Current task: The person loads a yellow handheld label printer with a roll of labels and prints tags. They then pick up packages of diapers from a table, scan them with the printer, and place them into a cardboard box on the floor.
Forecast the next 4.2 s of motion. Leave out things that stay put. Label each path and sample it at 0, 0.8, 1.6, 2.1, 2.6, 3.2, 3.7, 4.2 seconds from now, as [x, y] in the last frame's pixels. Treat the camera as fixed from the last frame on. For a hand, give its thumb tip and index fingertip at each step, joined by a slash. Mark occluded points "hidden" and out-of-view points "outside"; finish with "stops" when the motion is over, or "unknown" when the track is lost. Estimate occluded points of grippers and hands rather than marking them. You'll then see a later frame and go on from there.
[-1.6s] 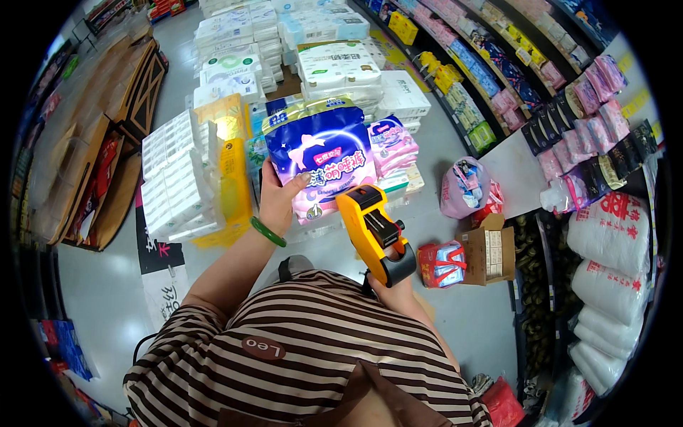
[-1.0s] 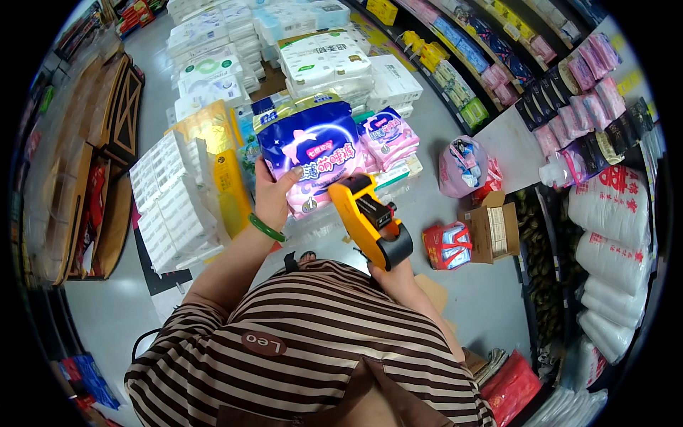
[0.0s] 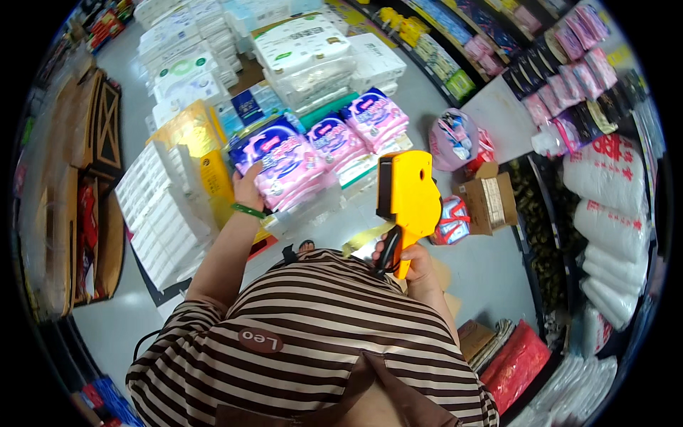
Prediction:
yellow handheld label gun: [410, 196] [426, 212] [418, 202] [405, 206] [399, 212] [395, 218] [400, 214] [384, 191]
left hand: [261, 164]/[253, 156] [269, 169]/[272, 165] [347, 180]/[355, 169] [368, 193]/[375, 171] [350, 190]/[368, 172] [305, 169]/[316, 167] [309, 170]/[315, 166] [306, 184]/[314, 179]
right hand: [401, 257]/[382, 236] [421, 268]/[403, 249] [407, 265]/[388, 247] [384, 263]/[373, 235] [382, 255]/[384, 233] [379, 261]/[383, 240] [379, 257]/[383, 235] [382, 238]/[395, 220]

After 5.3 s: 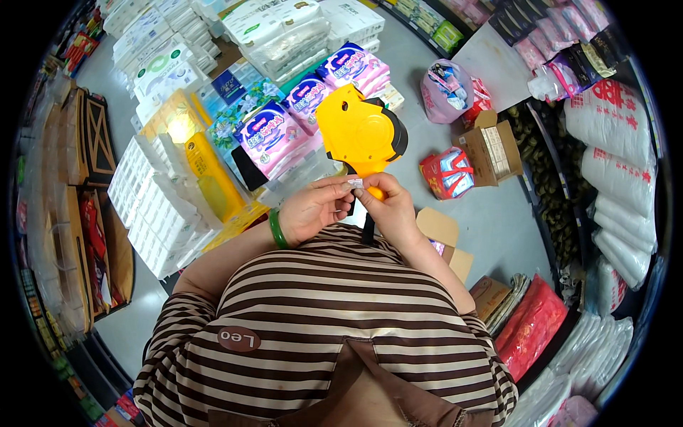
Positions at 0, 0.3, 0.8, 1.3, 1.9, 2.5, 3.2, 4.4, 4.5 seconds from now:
yellow handheld label gun: [359, 131] [359, 133] [339, 148] [337, 148] [351, 153] [380, 168] [375, 166] [368, 161] [369, 163]
small white price sticker: [354, 184] [357, 187] [347, 200] [347, 195] [314, 160] [266, 128] hidden hidden hidden
small white price sticker: hidden hidden hidden hidden [366, 195] [387, 209] [379, 208] [360, 197] [361, 200]
left hand: [343, 186]/[356, 180] [338, 179]/[347, 169] [347, 198]/[351, 196] [344, 192]/[345, 190] [309, 159]/[312, 157] [269, 138]/[266, 139] [272, 142]/[263, 129] [273, 143]/[263, 133] [272, 143]/[261, 135]
right hand: [358, 193]/[363, 187] [360, 195]/[365, 190] [357, 204]/[359, 199] [356, 202]/[360, 198] [365, 199]/[369, 199] [384, 210]/[387, 213] [376, 207]/[380, 211] [365, 202]/[367, 205] [363, 203]/[365, 205]

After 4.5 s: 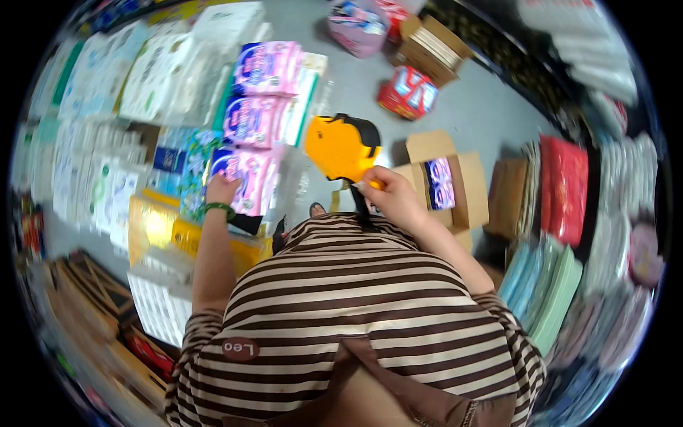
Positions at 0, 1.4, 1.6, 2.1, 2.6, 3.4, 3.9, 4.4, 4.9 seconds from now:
yellow handheld label gun: [341, 147] [487, 244] [486, 252] [460, 256] [446, 254] [446, 251] [462, 242] [544, 224] [582, 251]
small white price sticker: [357, 185] [475, 251] [469, 231] [445, 209] [436, 195] hidden hidden hidden hidden
left hand: [242, 181]/[227, 181] [475, 249]/[475, 248] [468, 227]/[467, 228] [444, 206]/[443, 207] [436, 194]/[435, 194] [428, 194]/[425, 195] [456, 221]/[452, 229] [542, 224]/[540, 217] [578, 259]/[576, 238]
right hand: [361, 187]/[364, 187] [475, 269]/[486, 260] [473, 277]/[485, 273] [455, 275]/[457, 274] [447, 271]/[451, 266] [450, 266]/[452, 263] [460, 260]/[459, 257] [531, 256]/[526, 243] [561, 273]/[559, 250]

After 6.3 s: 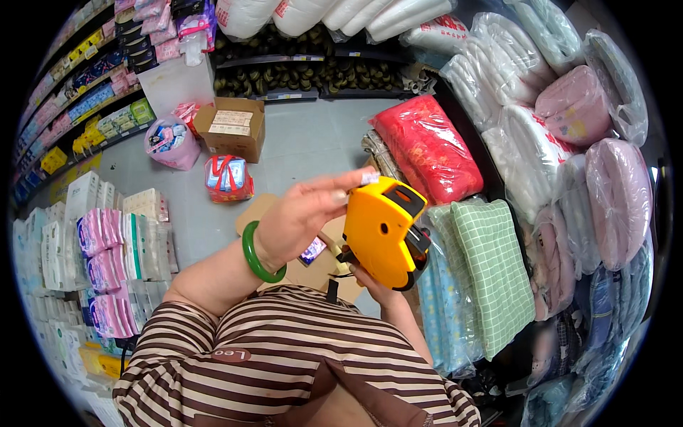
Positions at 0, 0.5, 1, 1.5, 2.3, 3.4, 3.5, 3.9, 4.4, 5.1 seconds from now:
yellow handheld label gun: [384, 231] [401, 242] [358, 233] [280, 229] [188, 338] [104, 418] stops
small white price sticker: [370, 178] [304, 201] [298, 238] [251, 272] [208, 377] outside [117, 426] [118, 395] [183, 347] [327, 273]
left hand: [338, 197]/[365, 171] [298, 187]/[304, 197] [288, 238]/[296, 238] [246, 274]/[250, 272] [208, 380]/[208, 376] outside outside/[120, 425] [122, 412]/[119, 390] [187, 377]/[183, 361] [261, 358]/[257, 352]
right hand: [354, 269]/[355, 248] [362, 274]/[363, 252] [346, 274]/[344, 265] [298, 263]/[296, 257] [228, 345]/[224, 341] [115, 411]/[109, 401] [111, 414]/[112, 411] [118, 390]/[119, 389] [187, 347]/[188, 343] [330, 273]/[331, 270]

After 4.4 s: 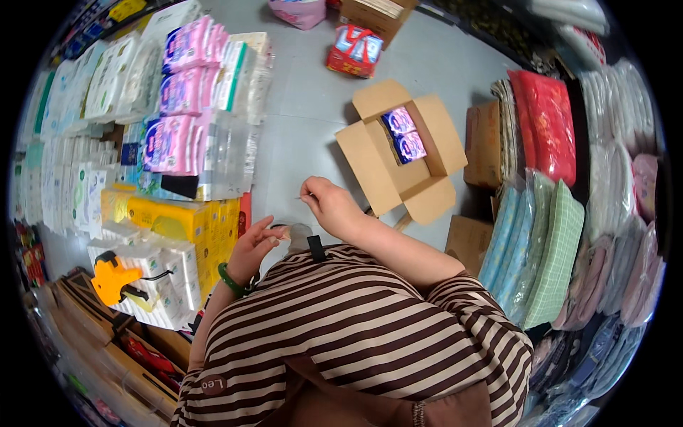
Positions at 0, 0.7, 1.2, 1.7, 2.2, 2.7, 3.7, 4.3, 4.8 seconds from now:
small white price sticker: [299, 197] [456, 176] [421, 165] [406, 153] [409, 136] [397, 138] hidden hidden hidden
left hand: [272, 239]/[271, 218] [338, 239]/[332, 231] [352, 235]/[347, 224] [353, 223]/[350, 217] [353, 218]/[351, 212] [353, 216]/[352, 211] stops
right hand: [305, 199]/[309, 194] [459, 178]/[461, 176] [422, 167]/[422, 164] [407, 155]/[407, 153] [409, 138]/[410, 137] [398, 139]/[400, 138] [401, 121]/[397, 119] [406, 128]/[411, 126] [388, 141]/[386, 141]

